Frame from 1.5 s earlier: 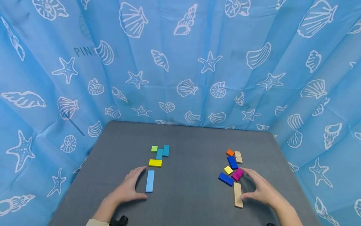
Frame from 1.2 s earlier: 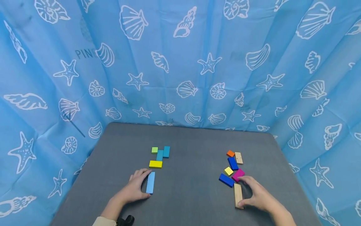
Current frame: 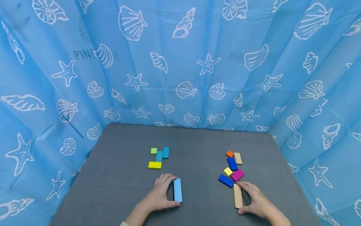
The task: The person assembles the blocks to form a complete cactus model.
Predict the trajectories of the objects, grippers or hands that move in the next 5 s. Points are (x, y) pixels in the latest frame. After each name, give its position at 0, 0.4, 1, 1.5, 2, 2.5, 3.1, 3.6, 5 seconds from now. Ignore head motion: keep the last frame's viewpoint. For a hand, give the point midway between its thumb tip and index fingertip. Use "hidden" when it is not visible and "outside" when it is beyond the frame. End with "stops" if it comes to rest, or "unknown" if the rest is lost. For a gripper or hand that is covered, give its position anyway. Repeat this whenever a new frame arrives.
long light blue block: (178, 190) (187, 193) stops
long natural wood block: (238, 196) (238, 196) (239, 196) (235, 189) (220, 179) (207, 174) (194, 171) (188, 171) (188, 172)
left hand: (183, 190) (192, 192) (193, 193) (192, 193) (192, 194) (192, 194) (192, 194) (191, 194) (195, 188)
right hand: (239, 197) (239, 197) (240, 197) (236, 190) (221, 179) (209, 174) (197, 171) (191, 171) (223, 168)

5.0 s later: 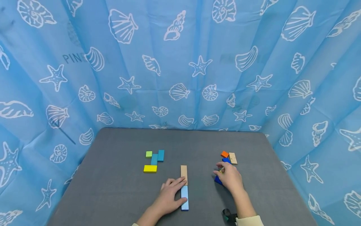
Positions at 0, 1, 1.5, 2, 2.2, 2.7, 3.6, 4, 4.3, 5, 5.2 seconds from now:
small yellow square block: (222, 170) (216, 165) (190, 160) (183, 162) stops
dark blue block: (218, 180) (218, 180) (218, 180) (218, 180) (218, 180) (218, 180) (219, 179) (199, 171) (193, 169) stops
right hand: (218, 169) (217, 166) (193, 160) (185, 163) (185, 163) (191, 157) (223, 181) (202, 171) (196, 170) (213, 168) (227, 169)

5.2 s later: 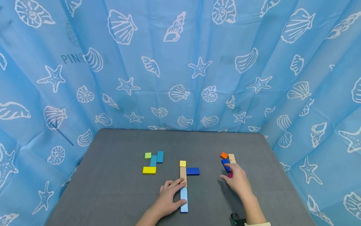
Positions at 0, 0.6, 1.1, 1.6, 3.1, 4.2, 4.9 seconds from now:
magenta block: (230, 175) (234, 174) (202, 157) (196, 160) stops
short natural wood block: (232, 158) (232, 158) (232, 158) (232, 158) (233, 159) (197, 149) (194, 152)
right hand: (226, 171) (236, 174) (206, 158) (199, 161) (237, 160) (201, 149) (198, 151)

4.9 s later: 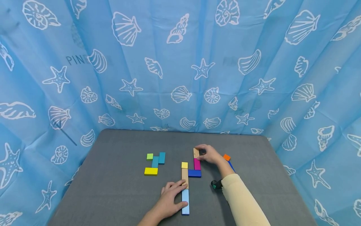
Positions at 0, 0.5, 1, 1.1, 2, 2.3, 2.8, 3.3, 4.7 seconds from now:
teal block: (162, 158) (162, 158) (162, 158) (162, 158) (177, 153) (184, 154) stops
left hand: (192, 194) (193, 194) (181, 177) (174, 168) (181, 152) (189, 153) (190, 155) (191, 158) (191, 174)
right hand: (200, 153) (199, 162) (200, 166) (200, 166) unknown

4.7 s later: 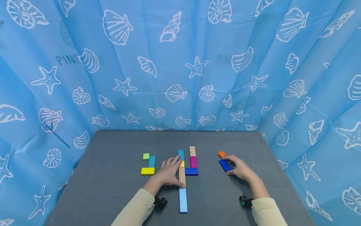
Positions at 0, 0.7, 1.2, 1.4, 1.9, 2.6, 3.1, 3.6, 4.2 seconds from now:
dark blue block: (225, 166) (211, 153) (186, 144) (181, 143) stops
small orange square block: (222, 154) (222, 154) (222, 154) (222, 154) (222, 154) (222, 154) (222, 154) (222, 154) (204, 140)
right hand: (228, 167) (212, 153) (188, 143) (183, 142) (183, 141) (207, 144) (224, 151) (225, 155) (207, 140)

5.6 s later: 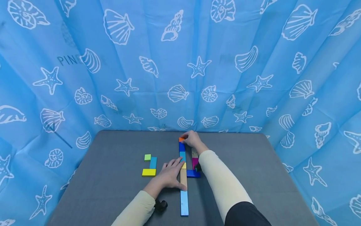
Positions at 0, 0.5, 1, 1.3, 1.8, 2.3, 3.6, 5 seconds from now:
yellow rectangular block: (149, 172) (149, 172) (149, 172) (149, 172) (150, 172) (154, 171) (173, 161) (173, 161)
teal block: (153, 163) (153, 163) (153, 163) (153, 163) (153, 163) (153, 163) hidden (169, 152)
right hand: (185, 139) (187, 137) (196, 159) (197, 163) stops

